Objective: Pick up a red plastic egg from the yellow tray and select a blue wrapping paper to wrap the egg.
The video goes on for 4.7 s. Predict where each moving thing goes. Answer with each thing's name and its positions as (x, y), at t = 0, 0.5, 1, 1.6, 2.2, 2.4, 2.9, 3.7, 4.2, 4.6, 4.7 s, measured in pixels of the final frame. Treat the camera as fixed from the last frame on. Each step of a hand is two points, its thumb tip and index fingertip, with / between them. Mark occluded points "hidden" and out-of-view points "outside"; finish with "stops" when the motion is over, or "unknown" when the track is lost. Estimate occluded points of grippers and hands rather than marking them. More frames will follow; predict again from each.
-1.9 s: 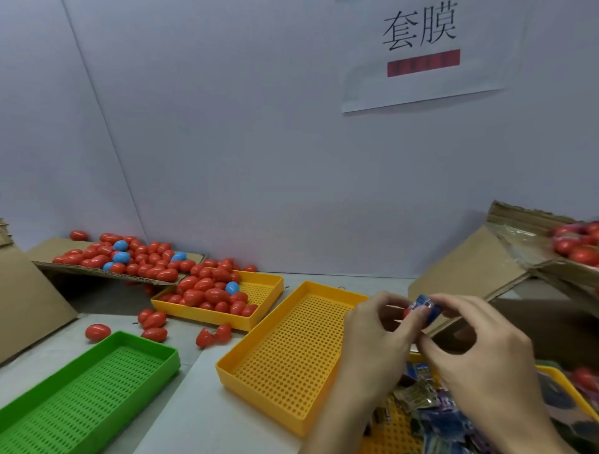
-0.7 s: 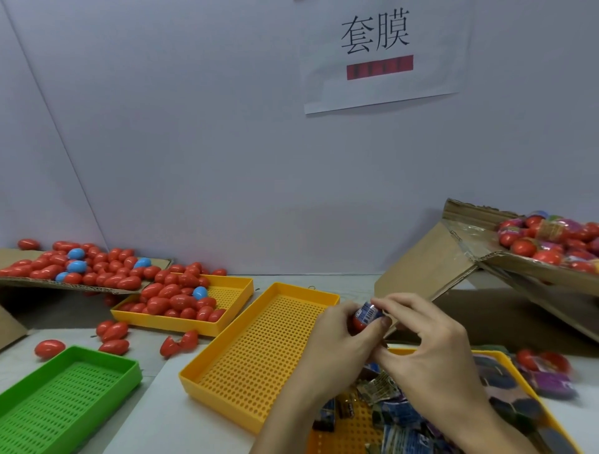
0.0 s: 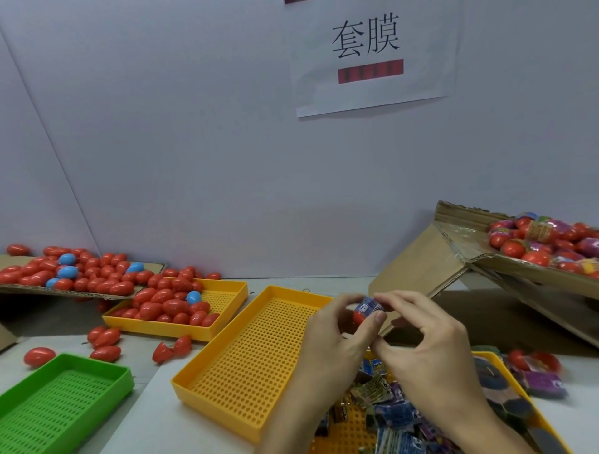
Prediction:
red plastic egg: (364, 314) (370, 311) (368, 316) (369, 314) (370, 319) (373, 319) (368, 320) (370, 319) (380, 309) (371, 313) (372, 314)
left hand: (384, 310)/(383, 300) (377, 303)/(388, 299) (356, 300)/(388, 315) (349, 302)/(386, 315) (348, 306)/(388, 319) (349, 310)/(390, 321) (352, 304)/(390, 321) (360, 300)/(396, 320) (371, 300)/(404, 311) (360, 305)/(400, 319) (364, 307)/(403, 320)
right hand: (361, 338)/(367, 293) (363, 334)/(369, 287) (363, 328)/(363, 294) (366, 328)/(361, 301) (368, 334)/(361, 301) (371, 334)/(365, 301) (361, 335)/(359, 306) (364, 334)/(357, 304) (374, 321)/(372, 291) (362, 329)/(366, 296) (361, 330)/(367, 295)

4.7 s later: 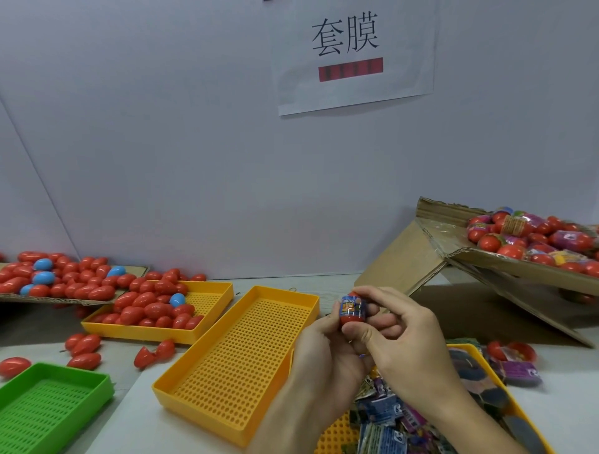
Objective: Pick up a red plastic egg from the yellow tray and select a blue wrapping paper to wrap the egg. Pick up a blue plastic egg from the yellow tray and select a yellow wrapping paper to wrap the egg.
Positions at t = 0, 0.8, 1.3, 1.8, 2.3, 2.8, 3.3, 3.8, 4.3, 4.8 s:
red plastic egg: (353, 311) (436, 201) hidden hidden hidden hidden hidden hidden hidden hidden
blue wrapper sleeve: (353, 308) (425, 193) hidden hidden hidden hidden hidden hidden hidden hidden
blue plastic egg: (177, 300) (177, 300) (177, 300) (210, 291) (258, 278) (333, 259) (323, 308) (328, 318) stops
yellow wrapper sleeve: hidden hidden (358, 385) (358, 385) (358, 385) (358, 385) (367, 373) (367, 328) (366, 326) (354, 340)
left hand: (345, 304)/(383, 315) (443, 186)/(423, 213) (292, 268)/(295, 288) (189, 292)/(188, 288) (208, 260)/(197, 262) (335, 249)/(335, 254) (327, 292)/(330, 296) (362, 313)/(356, 316) (366, 302)/(348, 327) (366, 305)/(355, 334)
right hand: (343, 327)/(348, 292) (363, 312)/(359, 296) (363, 320)/(351, 306) (357, 325)/(343, 318) (377, 315)/(363, 317) (353, 351)/(372, 369) (359, 351)/(373, 367) (373, 306)/(370, 324) (376, 306)/(364, 303) (356, 329)/(340, 308)

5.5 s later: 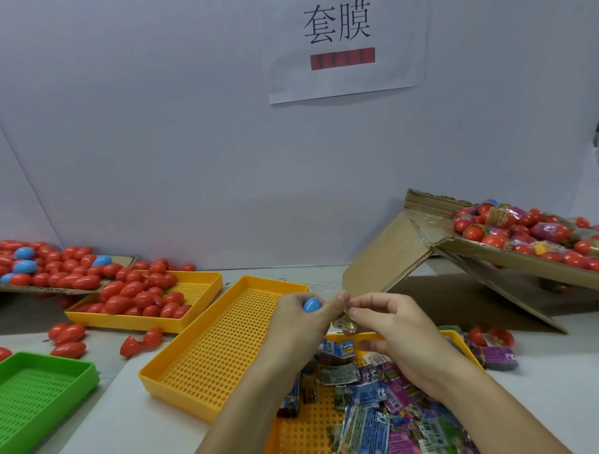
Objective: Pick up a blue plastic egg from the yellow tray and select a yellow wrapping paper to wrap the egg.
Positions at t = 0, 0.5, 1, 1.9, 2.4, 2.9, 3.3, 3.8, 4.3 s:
yellow wrapper sleeve: (344, 322) (364, 307) (350, 305) (353, 308) (344, 302) (347, 295) (351, 294) (354, 301) (374, 292)
left hand: (351, 287)/(330, 318) (361, 309)/(355, 312) (342, 294)/(344, 299) (346, 290)/(348, 312) (336, 291)/(339, 306) (339, 284)/(344, 301) (343, 286)/(346, 300) (348, 287)/(350, 304) (349, 286)/(353, 301)
right hand: (345, 308)/(337, 310) (363, 297)/(348, 303) (361, 279)/(348, 315) (354, 292)/(339, 304) (351, 296)/(339, 310) (355, 289)/(344, 301) (364, 283)/(347, 290) (358, 286)/(348, 302) (378, 281)/(366, 293)

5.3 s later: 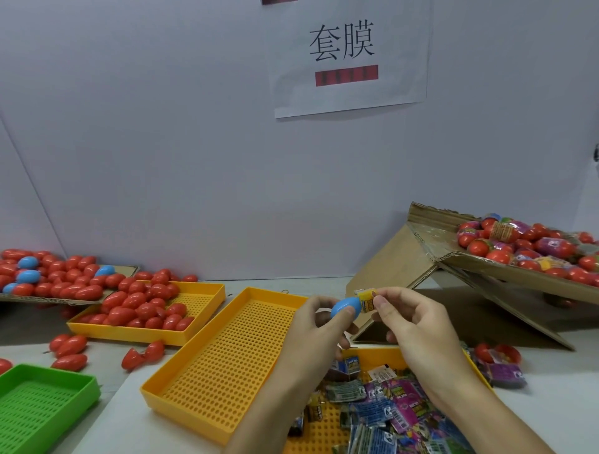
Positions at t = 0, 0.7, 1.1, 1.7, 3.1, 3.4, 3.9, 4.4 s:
blue plastic egg: (346, 308) (347, 308) (349, 316) (350, 318) (352, 310) (351, 312) (349, 316) (355, 318)
yellow wrapper sleeve: (366, 300) (355, 301) (361, 311) (362, 314) (357, 301) (356, 303) (356, 308) (357, 314)
left hand: (353, 304)/(349, 303) (358, 307)/(357, 301) (367, 321)/(360, 305) (369, 330)/(356, 306) (370, 308)/(359, 298) (370, 310)/(357, 300) (369, 310)/(369, 326) (354, 300)/(374, 311)
right hand: (376, 296)/(369, 293) (365, 308)/(361, 298) (369, 301)/(363, 300) (367, 305)/(360, 305) (346, 324)/(355, 286) (346, 326)/(353, 291) (346, 329)/(351, 290) (344, 329)/(348, 293)

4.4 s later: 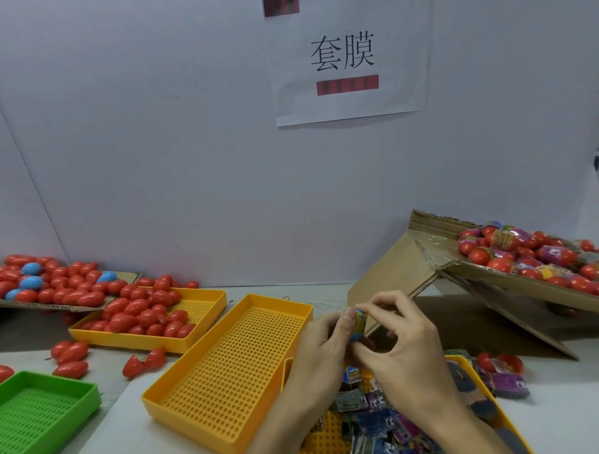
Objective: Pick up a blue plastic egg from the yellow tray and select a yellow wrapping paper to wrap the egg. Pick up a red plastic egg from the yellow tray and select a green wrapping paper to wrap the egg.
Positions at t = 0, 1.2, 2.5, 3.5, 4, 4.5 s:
blue plastic egg: (357, 327) (356, 322) (315, 315) (594, 267) stops
yellow wrapper sleeve: (358, 322) (358, 322) (318, 317) (592, 269) stops
red egg in purple wrapper: hidden hidden (366, 436) hidden hidden (395, 358)
left hand: (356, 308)/(375, 320) (348, 302)/(381, 322) (317, 304)/(313, 312) (417, 418)/(417, 395) unknown
right hand: (345, 338)/(349, 301) (347, 340)/(348, 301) (352, 321)/(360, 286) (426, 316)/(405, 299) (426, 314)/(406, 296) (426, 309)/(409, 295)

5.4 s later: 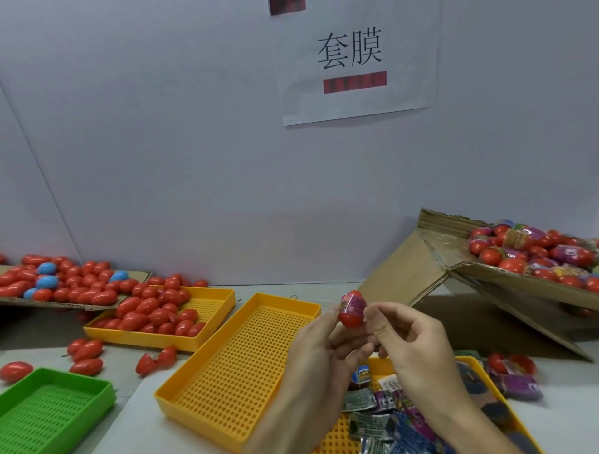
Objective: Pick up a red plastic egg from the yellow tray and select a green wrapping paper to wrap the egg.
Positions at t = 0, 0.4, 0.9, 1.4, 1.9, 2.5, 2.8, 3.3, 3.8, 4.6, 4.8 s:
red egg in purple wrapper: (352, 309) (307, 311) hidden hidden hidden hidden hidden hidden hidden hidden hidden
red plastic egg: hidden hidden hidden hidden hidden (349, 305) (300, 320) (307, 324) (311, 329) (322, 342) (327, 352)
blue-green wrapper sleeve: hidden hidden hidden hidden hidden hidden hidden hidden hidden (355, 363) (362, 351)
left hand: (348, 307)/(370, 313) (313, 315)/(306, 310) unknown

